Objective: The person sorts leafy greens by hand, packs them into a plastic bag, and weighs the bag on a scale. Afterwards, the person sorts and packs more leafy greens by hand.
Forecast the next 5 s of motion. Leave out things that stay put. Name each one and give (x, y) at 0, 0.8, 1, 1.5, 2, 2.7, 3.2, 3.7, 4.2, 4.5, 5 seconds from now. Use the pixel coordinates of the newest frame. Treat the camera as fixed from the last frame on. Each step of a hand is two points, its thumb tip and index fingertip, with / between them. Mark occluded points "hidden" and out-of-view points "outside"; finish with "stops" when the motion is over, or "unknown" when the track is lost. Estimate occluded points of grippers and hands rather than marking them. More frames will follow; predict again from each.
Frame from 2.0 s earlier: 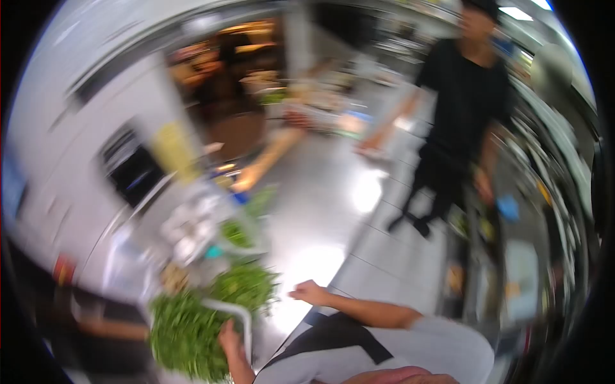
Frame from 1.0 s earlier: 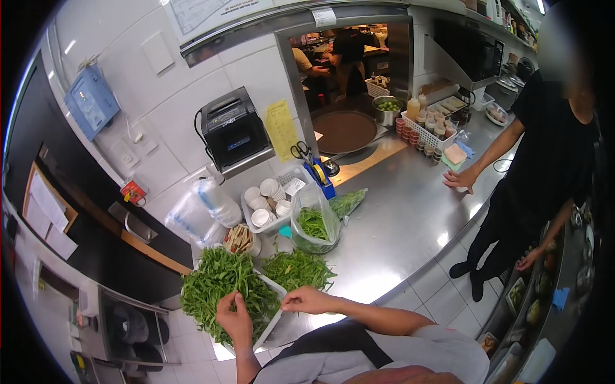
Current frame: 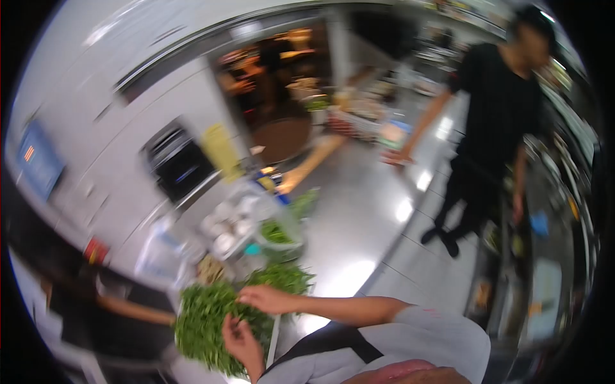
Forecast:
leafy green sprig: (236, 312) (289, 298) (263, 282) (244, 293) (337, 319) (437, 357) (478, 357) (472, 356) (465, 349) (462, 344) (442, 341)
left hand: (243, 324)/(233, 316) (280, 298)/(284, 299) (267, 284)/(273, 291) (257, 293)/(262, 294) (353, 323)/(349, 317) (447, 363)/(445, 351) (476, 368)/(475, 361) (473, 369)/(473, 365) (465, 362)/(467, 356) (461, 358)/(461, 355) (454, 352)/(453, 349)
right hand: (243, 299)/(241, 301) (301, 307)/(299, 301) (308, 298)/(307, 293) (295, 300)/(295, 287) (354, 335)/(352, 333) (444, 363)/(442, 360) (476, 373)/(474, 370) (471, 368)/(469, 367) (461, 366)/(458, 365) (462, 362)/(460, 361) (456, 344)/(456, 344)

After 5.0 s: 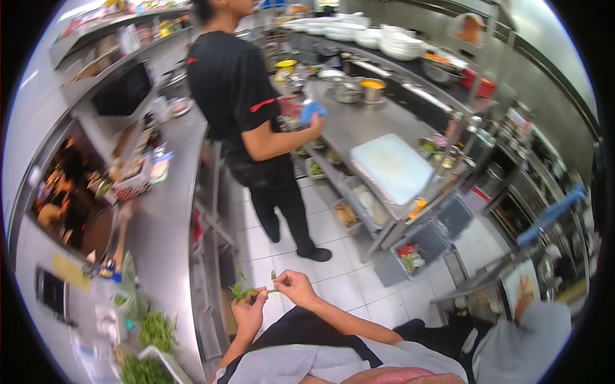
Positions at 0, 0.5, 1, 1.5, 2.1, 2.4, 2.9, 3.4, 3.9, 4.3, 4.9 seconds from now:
leafy green sprig: (246, 291) (174, 340) (148, 372) (142, 354) (131, 346) (128, 349) (122, 357) (97, 284) (110, 300) hidden hidden
left hand: (263, 293)/(263, 290) (176, 336)/(179, 330) (149, 367)/(151, 362) (142, 353)/(142, 351) (132, 342)/(134, 341) (133, 347)/(134, 347) (127, 350)/(129, 350) (102, 310)/(101, 310) (105, 311)/(96, 306) (103, 312)/(94, 304) (129, 356)/(122, 352)
right hand: (276, 283)/(277, 282) (210, 251)/(207, 246) (164, 339)/(162, 339) (148, 351)/(149, 353) (137, 340)/(139, 342) (133, 344)/(136, 346) (147, 332)/(144, 326) (98, 297)/(98, 299) (118, 302)/(116, 300) (123, 301)/(122, 300) (111, 285)/(108, 281)

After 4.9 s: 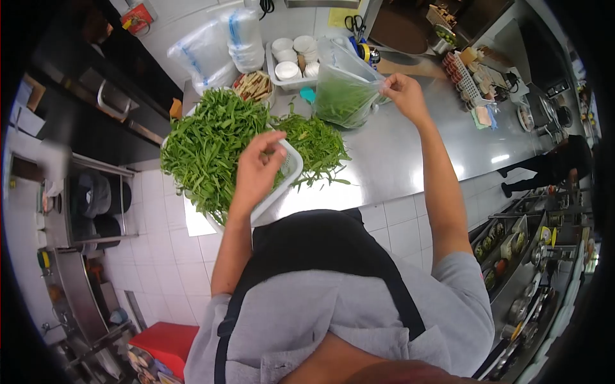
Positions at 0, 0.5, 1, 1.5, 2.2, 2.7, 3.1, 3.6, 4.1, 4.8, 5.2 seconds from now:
clear plastic bag of greens: (346, 91) (404, 168) (432, 225) (425, 174) (363, 115) (362, 117) (369, 107) (364, 108) (358, 110) stops
left hand: (284, 153)/(286, 135) (363, 186)/(349, 143) (443, 211)/(443, 211) (440, 145)/(433, 141) (351, 99)/(344, 89) (345, 101)/(350, 100) (362, 108)/(360, 75) (341, 115)/(339, 82) (240, 203)/(240, 213) (228, 211)/(234, 211) (257, 185)/(258, 182)
right hand: (383, 93)/(387, 89) (455, 156)/(462, 145) (475, 230)/(478, 218) (467, 188)/(466, 184) (384, 132)/(390, 129) (386, 117)/(388, 103) (394, 101)/(394, 90) (383, 107)/(380, 97) (291, 172)/(287, 164) (269, 177)/(261, 167) (286, 154)/(267, 137)

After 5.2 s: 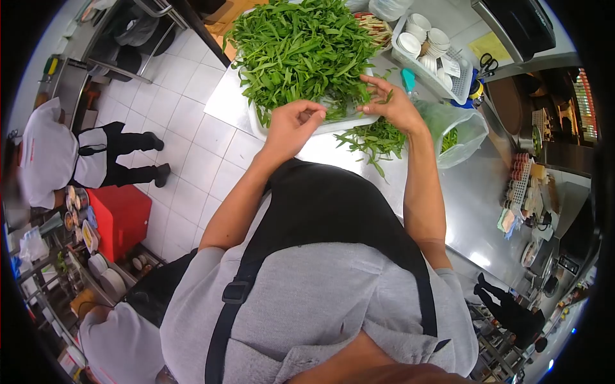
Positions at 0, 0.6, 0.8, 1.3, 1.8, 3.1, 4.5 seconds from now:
small bunch of leafy green stems: (357, 96) (358, 99) (348, 95) (248, 80) (272, 94) (261, 103) (287, 100)
left hand: (321, 114)/(322, 112) (350, 113)/(347, 113) (344, 105)/(344, 107) (253, 81)/(246, 75) (276, 96)/(273, 88) (268, 106)/(271, 104) (288, 106)/(291, 103)
right hand: (367, 109)/(361, 80) (364, 104)/(365, 76) (371, 97)/(381, 72) (325, 114)/(331, 109) (359, 72)/(363, 63) (330, 105)/(332, 102) (340, 99)/(340, 102)

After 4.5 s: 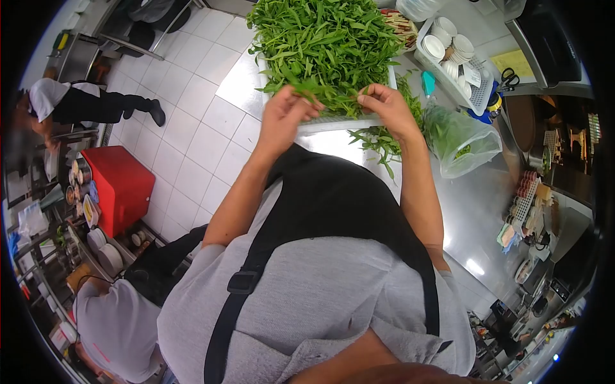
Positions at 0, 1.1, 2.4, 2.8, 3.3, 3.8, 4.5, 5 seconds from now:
small bunch of leafy green stems: (306, 93) (287, 94) (363, 99) (286, 75) (252, 107) (302, 99) (234, 74) (238, 95)
left hand: (306, 100)/(310, 97) (289, 94)/(294, 91) (393, 95)/(390, 96) (292, 66)/(294, 68) (262, 107)/(268, 105) (325, 104)/(330, 107) (245, 71)/(252, 75) (241, 85)/(251, 90)
right hand: (360, 97)/(360, 100) (348, 104)/(350, 102) (423, 126)/(425, 120) (416, 121)/(415, 115) (325, 114)/(332, 110) (375, 88)/(375, 95) (316, 117)/(316, 115) (366, 86)/(360, 87)

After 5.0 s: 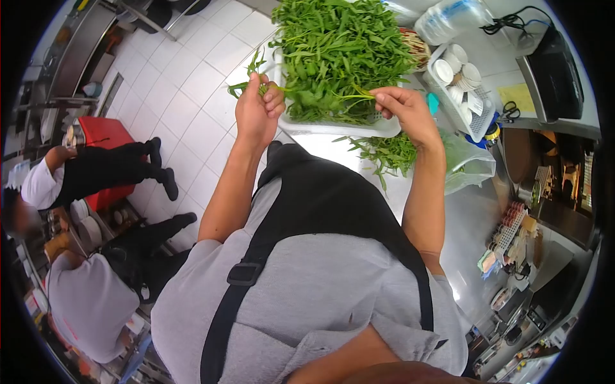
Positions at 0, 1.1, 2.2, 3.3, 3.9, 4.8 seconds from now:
small bunch of leafy green stems: (254, 84) (351, 100) (354, 109) (353, 109) (339, 101) (256, 66)
left hand: (258, 74)/(267, 81) (380, 105)/(381, 101) (374, 110)/(380, 113) (374, 113)/(385, 110) (358, 111)/(364, 107) (266, 66)/(273, 68)
right hand: (376, 97)/(371, 97) (424, 144)/(427, 134) (379, 131)/(380, 127) (388, 134)/(393, 128) (408, 128)/(407, 123) (373, 120)/(371, 113)

